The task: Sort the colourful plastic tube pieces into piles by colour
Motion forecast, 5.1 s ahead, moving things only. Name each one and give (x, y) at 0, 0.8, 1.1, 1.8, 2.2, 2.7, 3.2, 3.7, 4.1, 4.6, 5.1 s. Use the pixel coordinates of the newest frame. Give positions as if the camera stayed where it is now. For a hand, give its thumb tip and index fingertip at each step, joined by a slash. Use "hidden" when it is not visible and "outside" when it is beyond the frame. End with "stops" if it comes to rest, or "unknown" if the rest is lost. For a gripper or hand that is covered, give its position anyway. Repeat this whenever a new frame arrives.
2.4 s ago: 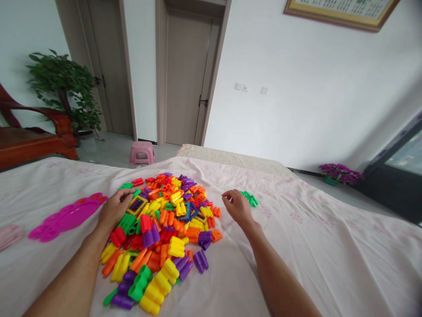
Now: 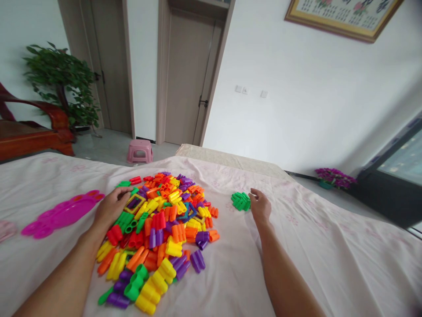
green tube piece: hidden hidden hidden (167, 202) (229, 183) (250, 197) (247, 198) hidden hidden hidden hidden
left hand: (130, 193)/(132, 190) (130, 193)/(133, 189) (131, 193)/(133, 189) (130, 193)/(133, 189) (130, 193)/(132, 190) (130, 194)/(131, 190) (131, 192)/(133, 189) (129, 202)/(133, 194) (139, 224)/(140, 205) (188, 216)/(184, 198) (125, 194)/(124, 186)
right hand: (251, 194)/(250, 190) (179, 204)/(172, 204) (173, 199)/(166, 201) (171, 205)/(167, 194) (230, 186)/(228, 183) (256, 201)/(250, 194) (255, 203)/(250, 194) (213, 222)/(208, 216) (212, 222)/(207, 218) (212, 223)/(207, 219) (214, 216)/(208, 209)

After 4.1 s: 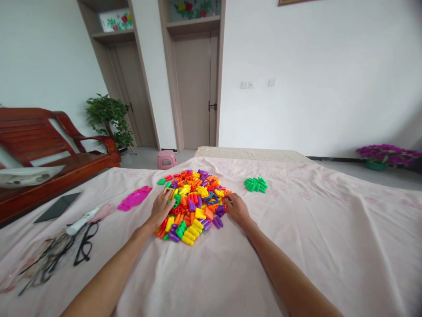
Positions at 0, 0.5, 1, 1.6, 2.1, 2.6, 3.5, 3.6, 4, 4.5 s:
green tube piece: hidden hidden (200, 191) (201, 190) (261, 179) (261, 181) hidden hidden hidden hidden
yellow tube piece: hidden hidden (226, 190) (226, 190) (226, 190) (226, 190) (255, 174) (261, 174) (284, 189) (283, 187)
left hand: (177, 202)/(175, 192) (207, 194)/(204, 184) (164, 185)/(163, 181) (168, 188)/(167, 186) stops
right hand: (226, 199)/(223, 198) (227, 200)/(223, 199) (226, 193)/(221, 189) (202, 189)/(199, 186) (263, 176)/(264, 176) (267, 180)/(265, 179) (255, 177)/(257, 171) (260, 177)/(263, 172) (286, 193)/(285, 185) (286, 188)/(288, 184)

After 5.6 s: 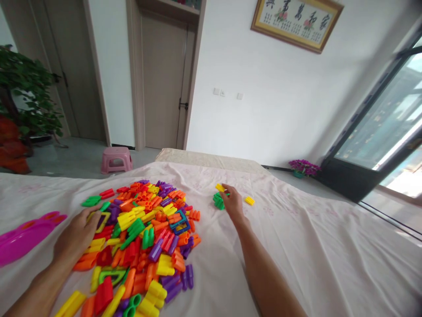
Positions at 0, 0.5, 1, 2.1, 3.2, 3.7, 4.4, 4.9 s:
yellow tube piece: (221, 188) (253, 202) (251, 202) hidden hidden hidden hidden hidden
yellow tube piece: hidden hidden hidden (219, 192) (253, 201) (246, 199) (246, 203) (246, 203)
right hand: (221, 193)/(221, 186) (253, 204)/(256, 199) (226, 195)/(223, 191) (223, 191)/(220, 188) (255, 204)/(254, 200) (244, 198)/(244, 194) (160, 216)/(158, 213) (127, 218)/(120, 215)

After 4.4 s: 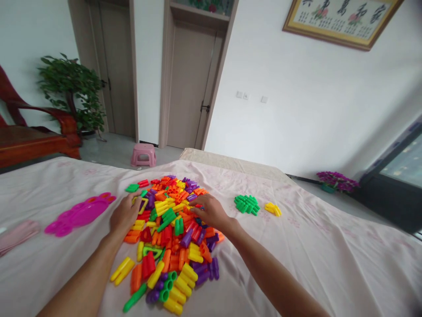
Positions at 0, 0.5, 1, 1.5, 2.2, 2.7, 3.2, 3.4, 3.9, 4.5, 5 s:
yellow tube piece: (164, 205) (161, 207) (255, 195) (278, 207) (279, 209) (279, 209) (279, 209) (279, 209) hidden hidden hidden
orange tube piece: (217, 214) (217, 214) (217, 214) (217, 214) (217, 213) (236, 222) (248, 232) stops
purple tube piece: hidden hidden (186, 238) (186, 238) (186, 238) (186, 238) (186, 238) (186, 238) (186, 238) (186, 238) (196, 225)
right hand: (191, 209)/(188, 207) (163, 207)/(158, 203) (259, 193)/(257, 189) (284, 208)/(279, 202) (218, 216)/(216, 208) (238, 221)/(233, 217) (251, 228)/(248, 223) (241, 228)/(236, 223) (212, 223)/(207, 216) (199, 236)/(193, 227) (197, 226)/(196, 223)

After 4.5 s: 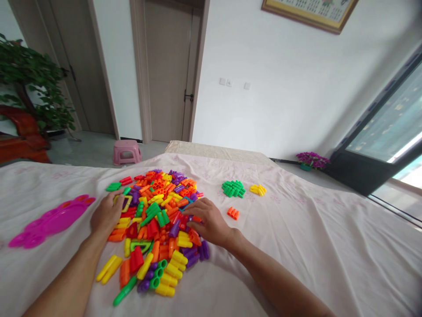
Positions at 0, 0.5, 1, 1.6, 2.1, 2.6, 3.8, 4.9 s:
orange tube piece: (233, 213) (233, 213) (233, 213) (233, 213) (233, 213) (229, 208) (215, 215) (215, 215)
purple tube piece: (175, 228) (183, 213) (198, 199) (173, 193) (158, 187) (156, 188) (239, 205) (238, 206)
left hand: (122, 193)/(122, 192) (122, 193)/(122, 192) (122, 194)/(123, 193) (170, 197)/(172, 187) (155, 189)/(156, 187) (156, 191)/(153, 188) (102, 196)/(102, 191) (121, 193)/(124, 192)
right hand: (186, 223)/(179, 216) (182, 214)/(181, 212) (204, 194)/(203, 201) (173, 195)/(174, 192) (195, 189)/(190, 187) (229, 213)/(225, 208) (241, 210)/(236, 202) (183, 178)/(176, 172)

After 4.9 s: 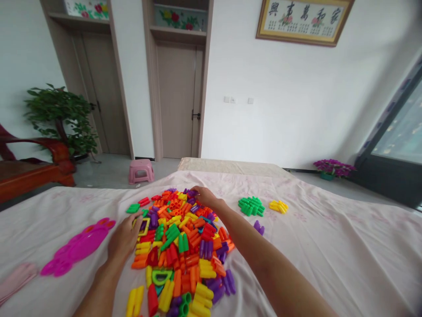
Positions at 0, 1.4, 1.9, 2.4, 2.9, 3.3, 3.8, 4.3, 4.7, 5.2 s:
purple tube piece: (193, 194) (246, 205) (264, 221) stops
purple tube piece: hidden hidden (227, 251) (227, 251) (227, 251) (227, 251) (225, 251) (233, 238) (229, 242) (265, 213)
orange tube piece: hidden hidden hidden hidden hidden hidden (217, 245) (220, 240) (214, 243) (198, 241)
left hand: (141, 216)/(142, 214) (140, 215)/(141, 214) (140, 215)/(140, 214) (141, 215)/(141, 215) (141, 215)/(140, 215) (141, 216)/(141, 214) (140, 215)/(141, 215) (141, 214)/(140, 209) (215, 243)/(216, 233) (197, 226)/(196, 219)
right hand: (198, 197)/(191, 191) (247, 209)/(243, 205) (259, 214)/(268, 224) (259, 210)/(260, 222) (256, 230)/(255, 218) (255, 231)/(258, 214) (226, 255)/(220, 244) (232, 241)/(232, 239) (227, 244)/(228, 242) (273, 216)/(270, 213)

